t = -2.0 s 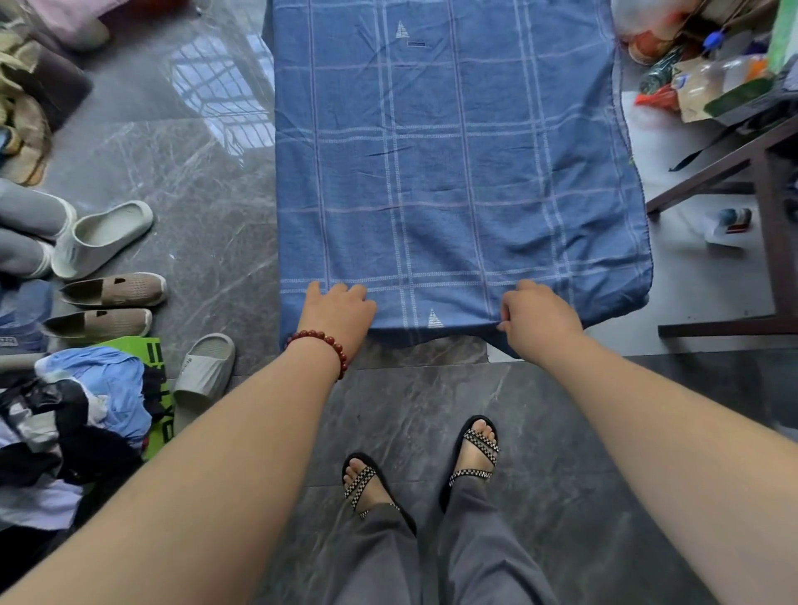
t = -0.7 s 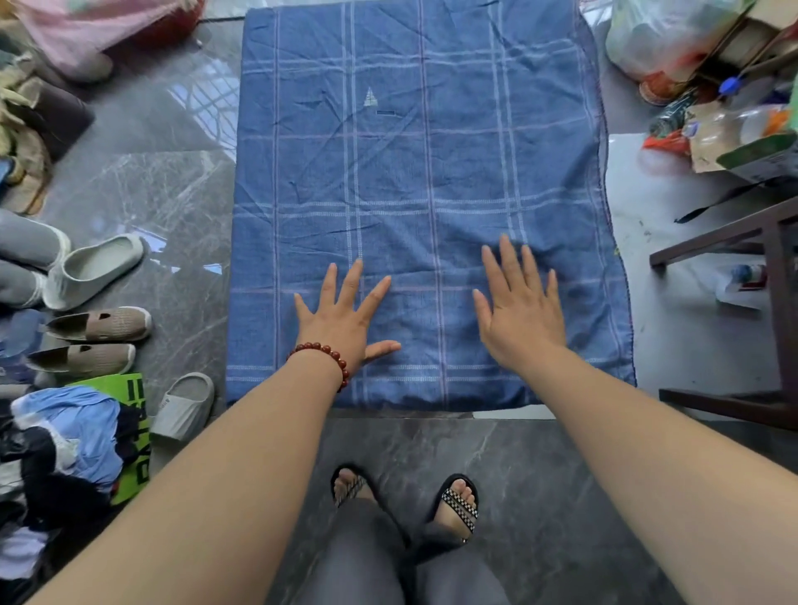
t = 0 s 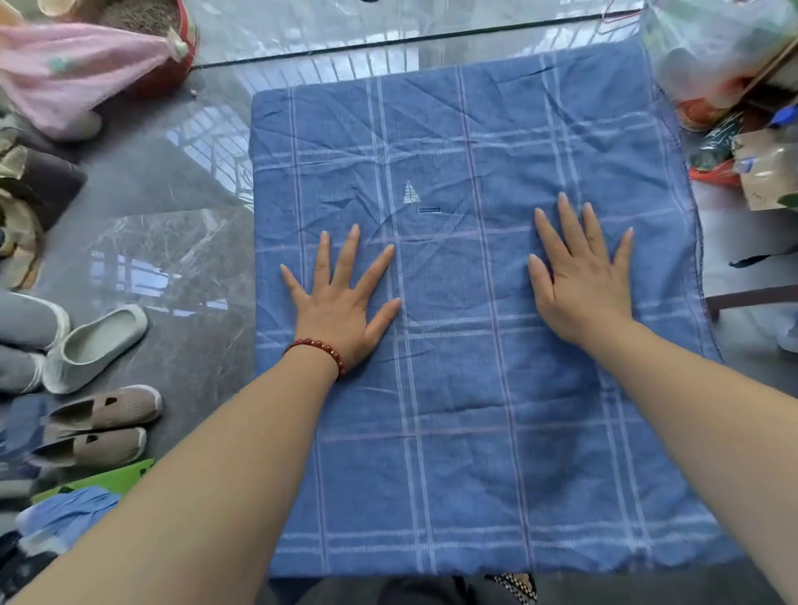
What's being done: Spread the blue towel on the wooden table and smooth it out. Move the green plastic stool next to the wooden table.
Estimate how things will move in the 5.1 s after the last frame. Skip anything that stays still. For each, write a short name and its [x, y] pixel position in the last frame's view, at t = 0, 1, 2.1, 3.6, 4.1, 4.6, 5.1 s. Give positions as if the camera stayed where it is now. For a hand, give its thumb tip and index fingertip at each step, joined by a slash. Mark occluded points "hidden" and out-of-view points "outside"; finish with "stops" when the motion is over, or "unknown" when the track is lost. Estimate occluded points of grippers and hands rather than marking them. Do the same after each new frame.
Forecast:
blue plaid towel: [480, 299] [479, 291] [587, 335] stops
left hand: [399, 296]/[387, 241] [413, 283]/[404, 221] unknown
right hand: [532, 255]/[541, 211] [486, 261]/[498, 209] unknown

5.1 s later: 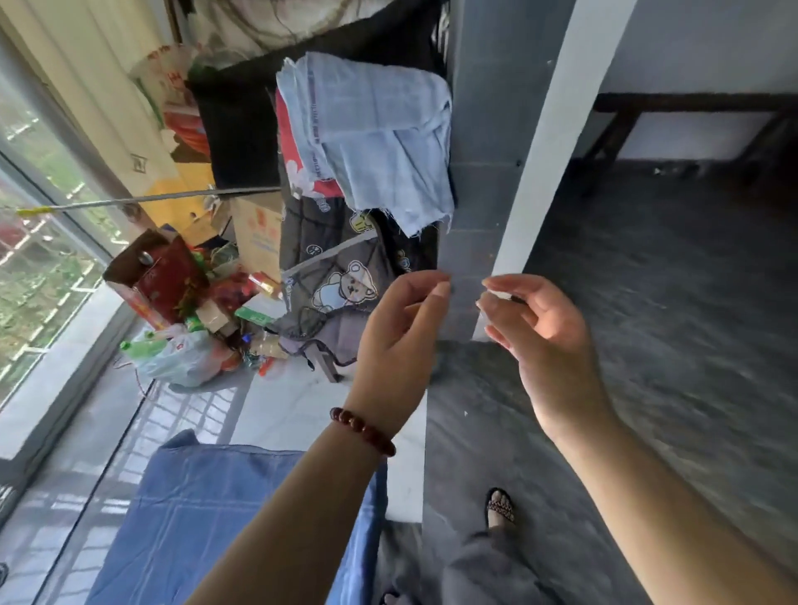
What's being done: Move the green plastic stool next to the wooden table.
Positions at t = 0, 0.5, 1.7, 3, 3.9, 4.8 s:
left hand: [443, 287]/[460, 283] [584, 324]/[590, 322] outside outside outside outside
right hand: [488, 299]/[483, 283] [628, 346]/[616, 327] outside outside outside outside

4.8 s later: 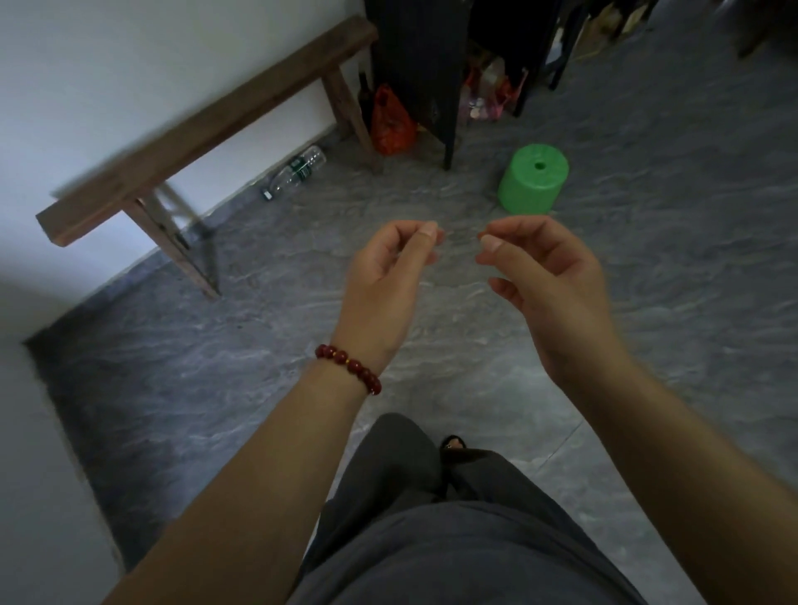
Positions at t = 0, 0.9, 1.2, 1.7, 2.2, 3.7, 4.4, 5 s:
left hand: [431, 221]/[447, 234] outside outside outside outside outside [584, 81]/[582, 75] [560, 162]/[546, 154]
right hand: [479, 238]/[488, 230] outside outside outside outside outside [588, 79]/[593, 72] [567, 162]/[546, 159]

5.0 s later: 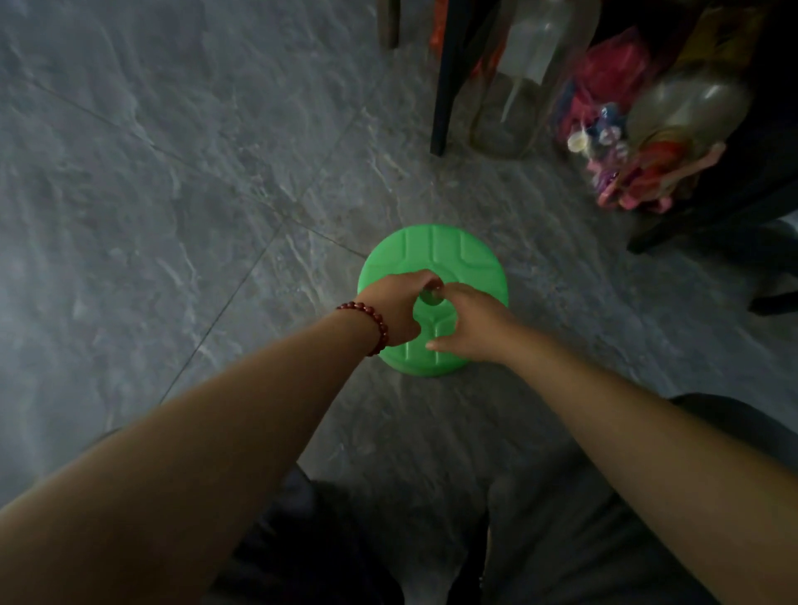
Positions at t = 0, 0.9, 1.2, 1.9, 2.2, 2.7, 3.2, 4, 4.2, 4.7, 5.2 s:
green plastic stool: [433, 297] [419, 283] [395, 247] hidden hidden hidden hidden hidden hidden hidden hidden
left hand: [414, 322]/[437, 283] [373, 364]/[417, 275] [335, 308]/[386, 231] unknown
right hand: [426, 343]/[430, 289] [446, 360]/[414, 283] [428, 331]/[384, 250] unknown

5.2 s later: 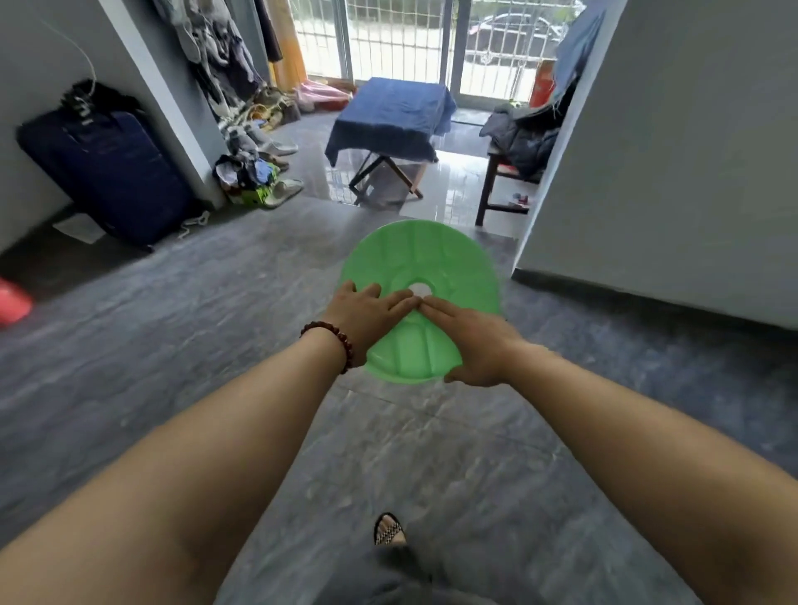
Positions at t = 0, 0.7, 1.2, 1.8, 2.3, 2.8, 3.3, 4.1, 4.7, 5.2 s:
green plastic stool: [420, 299] [387, 161] [395, 120] [370, 74] [354, 63] [351, 36] [352, 29] [394, 16] [443, 13] [467, 24]
left hand: [373, 339]/[420, 286] [360, 195]/[388, 153] [367, 150]/[395, 111] [348, 99]/[370, 68] [337, 87]/[355, 58] [338, 58]/[352, 32] [336, 48]/[353, 25] [374, 24]/[396, 10] [422, 24]/[445, 7] [448, 29]/[469, 19]
right hand: [442, 377]/[416, 294] [407, 208]/[384, 156] [412, 159]/[392, 115] [379, 104]/[368, 70] [365, 86]/[353, 59] [364, 57]/[350, 34] [359, 45]/[350, 26] [387, 36]/[394, 13] [441, 31]/[443, 10] [464, 42]/[467, 22]

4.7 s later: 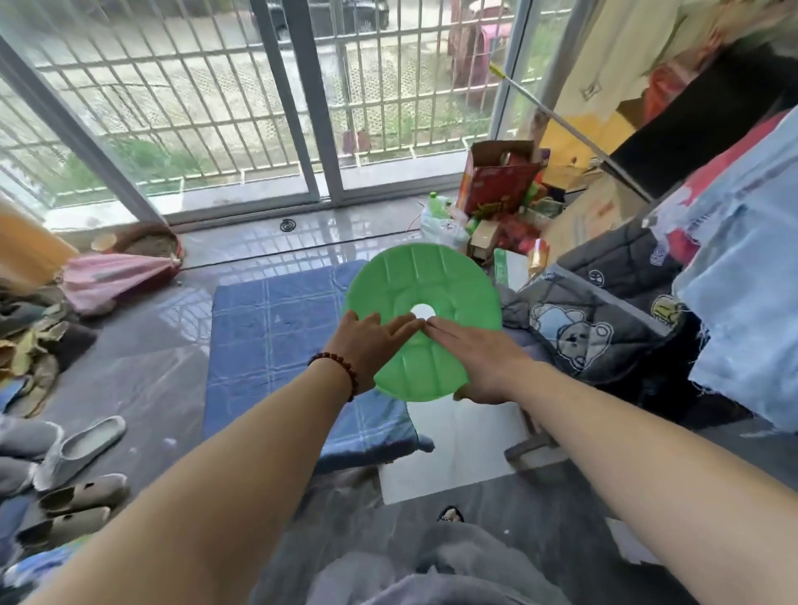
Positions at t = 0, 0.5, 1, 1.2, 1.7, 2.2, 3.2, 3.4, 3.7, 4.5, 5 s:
green plastic stool: [423, 318] [456, 242] [452, 240] [450, 255] [444, 287] [439, 312] [439, 339] stops
left hand: [373, 362]/[423, 308] [410, 290]/[453, 257] [419, 276]/[451, 255] [412, 297]/[440, 283] [425, 314]/[445, 298] [427, 334]/[440, 319] [420, 370]/[434, 350] [424, 372]/[440, 354] [422, 365]/[438, 347] [418, 286]/[411, 270] [423, 212]/[409, 193]
right hand: [452, 394]/[422, 317] [472, 323]/[449, 263] [464, 304]/[449, 260] [461, 313]/[447, 274] [463, 331]/[442, 303] [459, 347]/[440, 323] [451, 369]/[440, 351] [453, 369]/[446, 352] [449, 359]/[442, 341] [428, 278]/[430, 266] [426, 200]/[431, 194]

